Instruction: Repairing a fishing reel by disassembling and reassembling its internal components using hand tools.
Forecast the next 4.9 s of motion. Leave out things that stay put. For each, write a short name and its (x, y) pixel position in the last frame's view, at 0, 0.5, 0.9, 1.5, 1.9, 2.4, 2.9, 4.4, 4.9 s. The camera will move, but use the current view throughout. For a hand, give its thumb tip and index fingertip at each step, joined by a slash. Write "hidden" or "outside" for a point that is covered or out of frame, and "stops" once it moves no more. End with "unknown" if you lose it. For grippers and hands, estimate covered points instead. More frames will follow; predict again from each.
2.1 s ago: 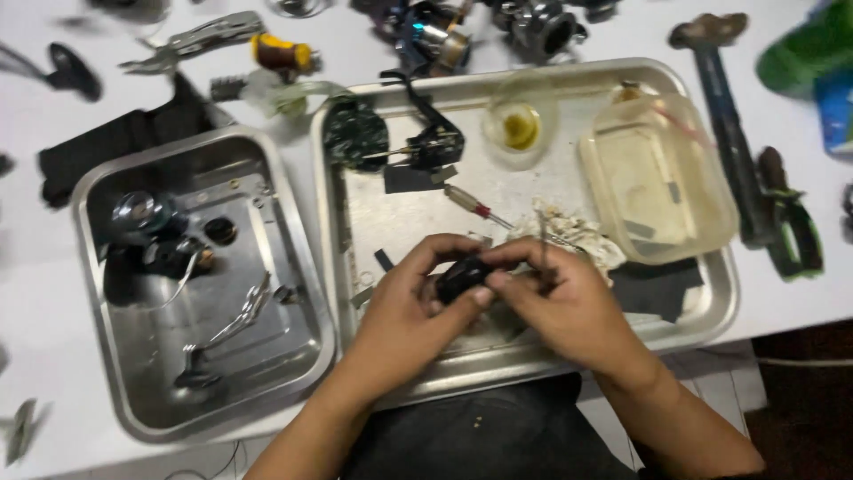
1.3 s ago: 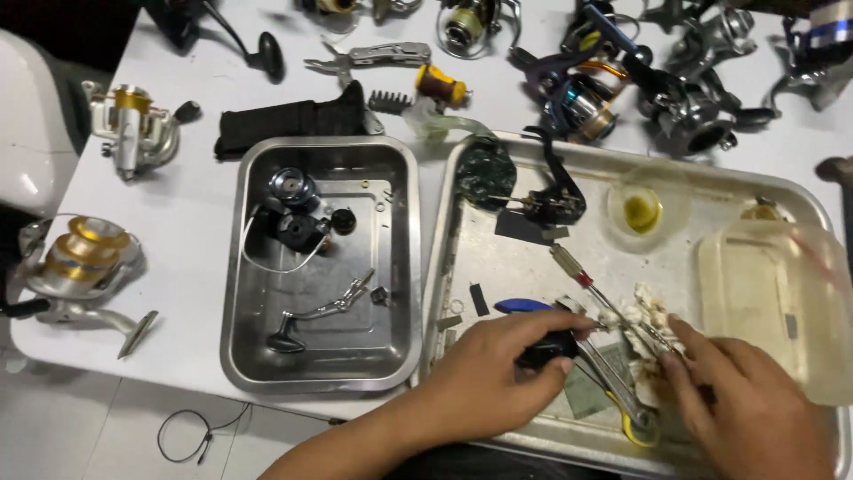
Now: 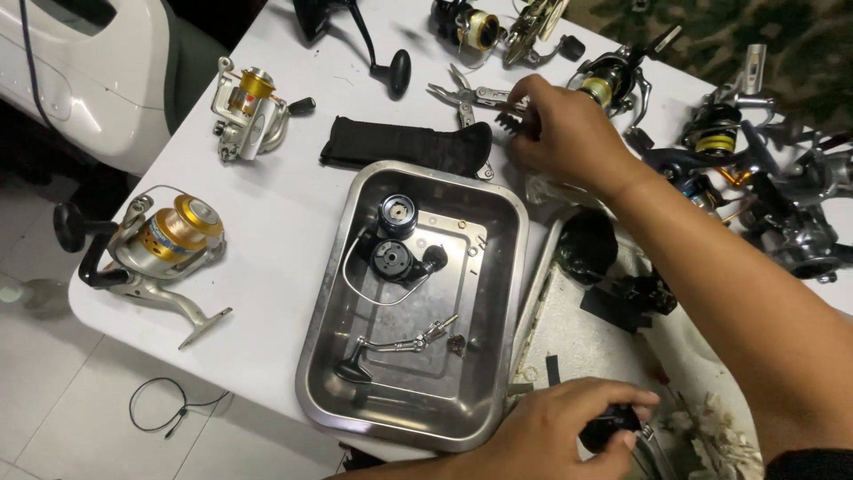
black reel side cover: (609, 428) (602, 403) (658, 406) (651, 421) (690, 466) outside outside (688, 466) outside
black screwdriver bit holder strip: (514, 124) (728, 227) (779, 447) outside outside outside outside outside outside
left hand: (620, 437)/(653, 397) (633, 417)/(661, 393) outside/(726, 429) (688, 478)/(709, 461) outside outside outside outside outside
right hand: (517, 141)/(514, 107) (751, 231)/(763, 186) (790, 459)/(822, 442) outside outside outside outside outside outside

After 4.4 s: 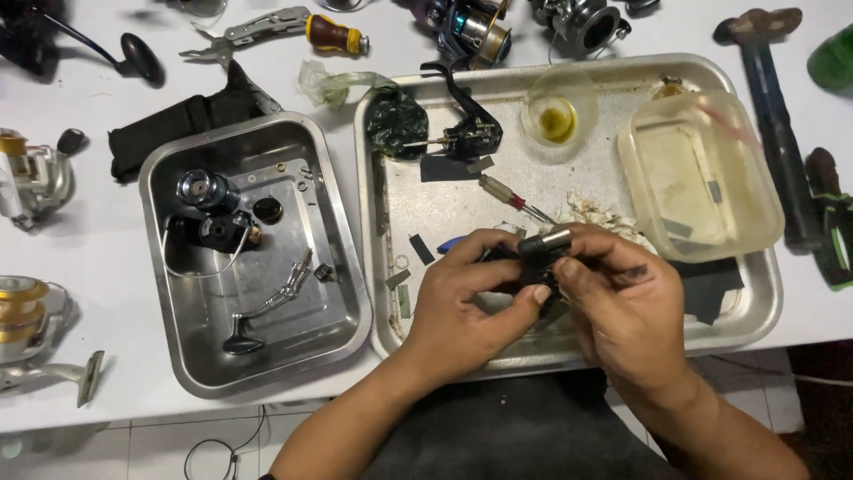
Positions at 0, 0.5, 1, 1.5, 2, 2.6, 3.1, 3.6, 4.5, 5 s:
black reel side cover: (498, 257) (481, 265) (467, 245) hidden hidden (471, 201) (516, 272) (512, 271) (517, 272) (491, 262)
black screwdriver bit holder strip: (549, 271) (522, 292) (514, 293) (305, 94) (296, 89) stops
small dark screwdriver bit: hidden hidden (551, 245) (579, 231) (581, 249) (614, 228) (552, 270) (539, 269) hidden hidden
left hand: (540, 290)/(538, 283) (523, 305)/(516, 289) (509, 277)/(503, 268) (311, 44)/(285, 88) (296, 61)/(274, 86) (496, 232)/(495, 130) (528, 288)/(533, 228) (524, 288)/(529, 228) (527, 272)/(539, 266) (504, 255)/(514, 260)
right hand: (559, 267)/(563, 257) (531, 310)/(555, 317) (582, 249)/(554, 263) (609, 235)/(591, 227) (595, 260)/(584, 243) (623, 235)/(638, 221) (561, 277)/(567, 270) (536, 281)/(543, 276) (548, 278)/(539, 274) outside

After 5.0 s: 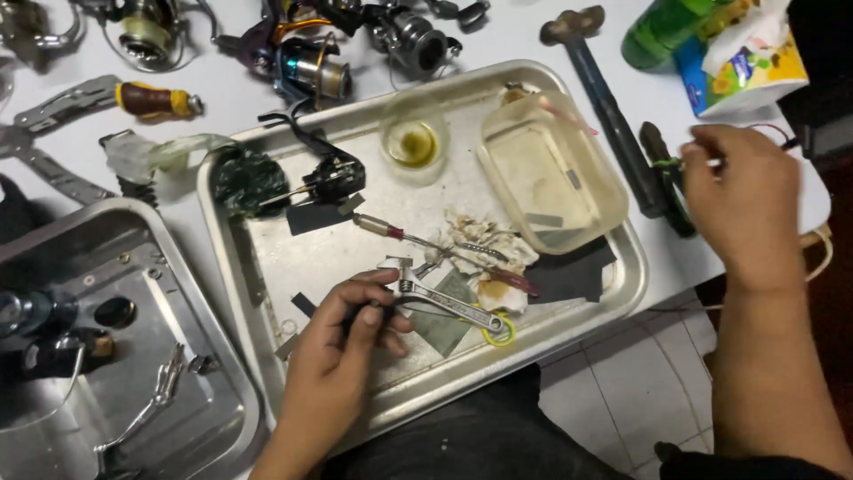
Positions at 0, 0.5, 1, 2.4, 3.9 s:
black reel side cover: (363, 315) (361, 293) (345, 272) hidden hidden
rusty hammer with dark handle: (602, 100) (599, 80) (607, 228) (546, 256) (590, 251)
left hand: (372, 306)/(388, 305) (360, 287)/(379, 286) (351, 257)/(377, 250) (335, 256)/(355, 236) (324, 257)/(340, 232)
right hand: (692, 148)/(694, 129) (592, 82)/(606, 83) (604, 267)/(590, 240) (556, 284)/(566, 288) (540, 294)/(543, 295)

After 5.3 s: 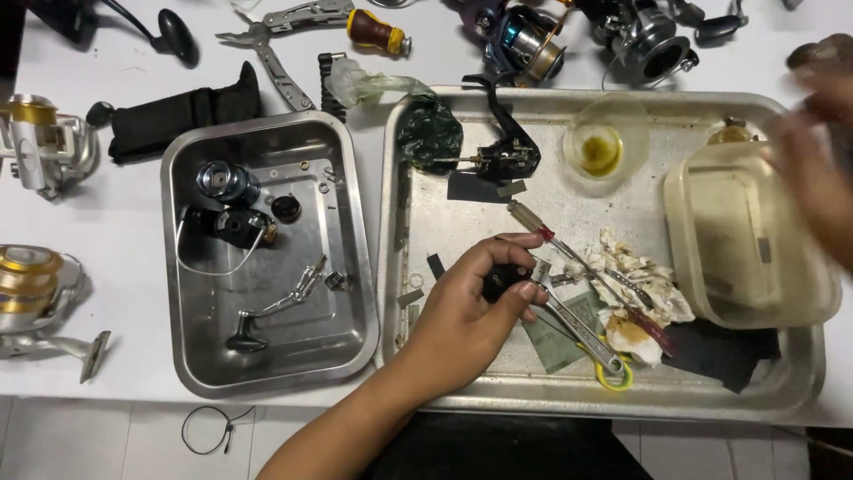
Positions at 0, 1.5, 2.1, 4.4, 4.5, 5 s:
black reel side cover: (504, 281) (502, 288) (498, 291) hidden hidden (527, 211)
rusty hammer with dark handle: (826, 60) (826, 60) (826, 60) (755, 291) (843, 355) (829, 359)
left hand: (530, 286)/(531, 272) (523, 303)/(528, 238) (510, 293)/(528, 276) (544, 210)/(564, 192) stops
right hand: (778, 121)/(798, 76) (532, 302)/(527, 285) (528, 303)/(522, 284) (718, 349)/(709, 325) (800, 378)/(741, 418) (774, 377)/(727, 411)

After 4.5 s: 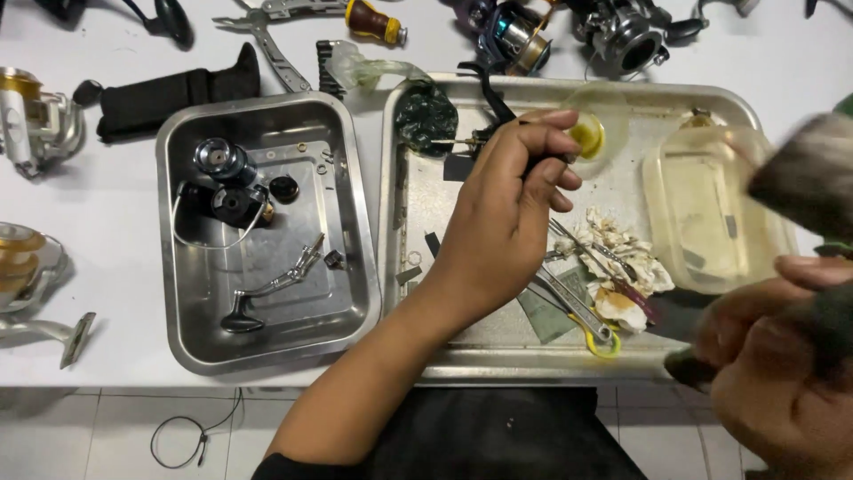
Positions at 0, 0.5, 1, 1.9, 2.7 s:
black reel side cover: hidden (539, 168) (520, 215) (521, 233) (509, 243)
small dark screwdriver bit: hidden (567, 162) (521, 208) hidden (508, 213)
rusty hammer with dark handle: (820, 280) (808, 284) (812, 199) (817, 99) (817, 99)
left hand: (556, 164)/(575, 150) (552, 169)/(574, 151) (518, 206)/(527, 209) (523, 228)/(535, 229) (504, 221)/(512, 198)
right hand: (784, 305)/(732, 355) (761, 311)/(718, 352) outside (767, 104)/(793, 67) (665, 221)/(652, 222)

